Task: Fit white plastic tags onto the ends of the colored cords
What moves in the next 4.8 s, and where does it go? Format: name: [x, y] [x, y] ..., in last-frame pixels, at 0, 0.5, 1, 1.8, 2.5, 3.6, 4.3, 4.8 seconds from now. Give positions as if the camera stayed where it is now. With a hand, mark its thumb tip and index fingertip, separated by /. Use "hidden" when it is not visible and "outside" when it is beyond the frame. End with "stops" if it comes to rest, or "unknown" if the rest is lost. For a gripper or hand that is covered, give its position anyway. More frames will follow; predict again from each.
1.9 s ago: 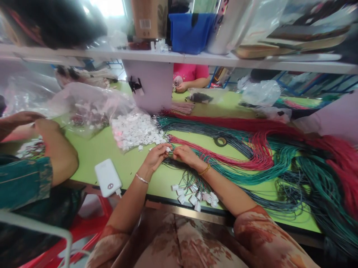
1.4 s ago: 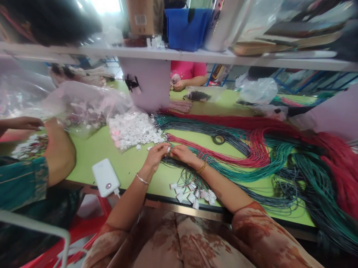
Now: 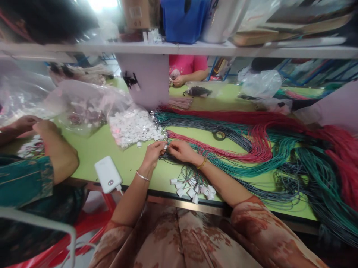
white plastic tag: [166, 147] [165, 148] [165, 147] [166, 145] [167, 145] [167, 145] [171, 147] [173, 147]
left hand: [168, 144]/[168, 144] [167, 145]/[167, 145] [167, 144]/[167, 144] [167, 144]/[166, 143] [169, 144]/[168, 144] [167, 143]/[167, 143] [172, 144]/[172, 144] [175, 147]/[175, 145]
right hand: [169, 150]/[172, 154] [182, 142]/[182, 144] [174, 140]/[177, 142] [173, 145]/[174, 147] [177, 135]/[178, 137] [170, 136]/[171, 138] [173, 147]/[177, 149] [178, 146]/[181, 149]

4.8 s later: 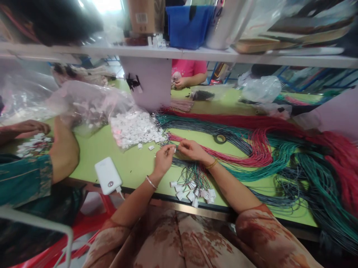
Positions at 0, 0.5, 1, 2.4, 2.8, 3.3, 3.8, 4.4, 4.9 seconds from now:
white plastic tag: [151, 147] [151, 147] [151, 146] [172, 149] [168, 153] [171, 152] [172, 150] [171, 148] [174, 150]
left hand: [177, 150]/[176, 148] [199, 173]/[201, 174] [152, 148]/[153, 146] [175, 147]/[173, 147] [172, 151]/[170, 152] [174, 151]/[172, 151] [175, 149]/[173, 149] [173, 146]/[172, 146] [177, 148]/[176, 148]
right hand: [179, 148]/[182, 152] [176, 160]/[176, 161] [180, 156]/[181, 158] [174, 150]/[177, 154] [180, 147]/[179, 147] [181, 145]/[182, 147] [174, 137]/[175, 140] [179, 149]/[180, 151] [177, 152]/[179, 154]

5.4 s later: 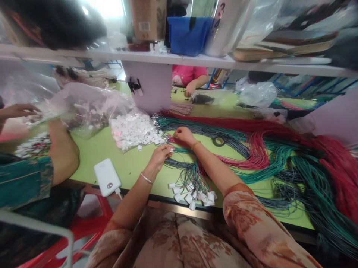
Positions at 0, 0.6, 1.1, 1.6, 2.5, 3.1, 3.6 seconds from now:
pale pink mug with numbers: [223, 28] [223, 28] [223, 28] [223, 28] [223, 28] [235, 11] hidden
left hand: [174, 148]/[173, 148] [173, 147]/[172, 147] [173, 148]/[173, 147] [176, 149]/[175, 149] [193, 161]/[194, 163] [186, 156]/[187, 161] [182, 149]/[179, 138]
right hand: [175, 135]/[176, 136] [178, 135]/[178, 138] [177, 149]/[179, 152] [177, 151]/[180, 154] [246, 55]/[257, 42] outside unknown

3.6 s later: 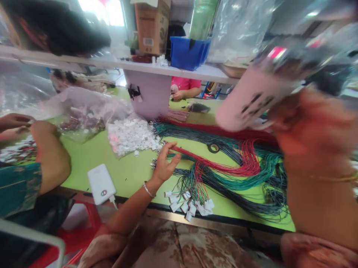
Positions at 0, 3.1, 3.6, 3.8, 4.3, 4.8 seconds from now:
pale pink mug with numbers: hidden hidden hidden hidden [206, 208] [189, 161]
shiny metal mug lid: hidden [169, 141] [169, 141] [169, 141] [169, 141] [180, 150]
left hand: [181, 156]/[177, 144] [165, 143]/[165, 137] unknown

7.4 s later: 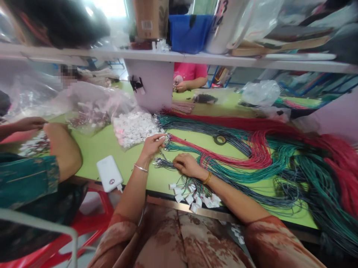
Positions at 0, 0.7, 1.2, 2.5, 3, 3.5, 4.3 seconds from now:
white plastic tag: hidden [159, 141] [160, 142] [170, 147] [165, 149] [169, 147] [169, 146]
right hand: [175, 164]/[174, 165] [176, 160]/[176, 163] [176, 159]/[177, 161] [171, 150]/[174, 153] [181, 145]/[181, 148] [172, 139]/[175, 142] [175, 146]/[178, 149]

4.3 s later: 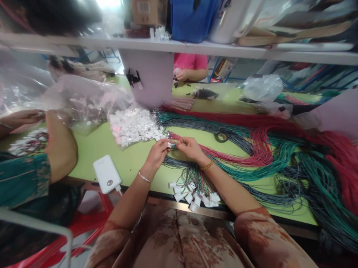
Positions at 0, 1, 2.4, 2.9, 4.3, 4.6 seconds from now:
left hand: [170, 142]/[170, 142] [173, 147]/[170, 148] [171, 144]/[171, 144] [174, 145]/[175, 145] [158, 140]/[158, 137] [160, 134]/[158, 132]
right hand: [176, 145]/[178, 148] [176, 145]/[177, 148] [176, 145]/[179, 149] [176, 148]/[180, 152] [179, 156]/[181, 158] [175, 151]/[177, 152]

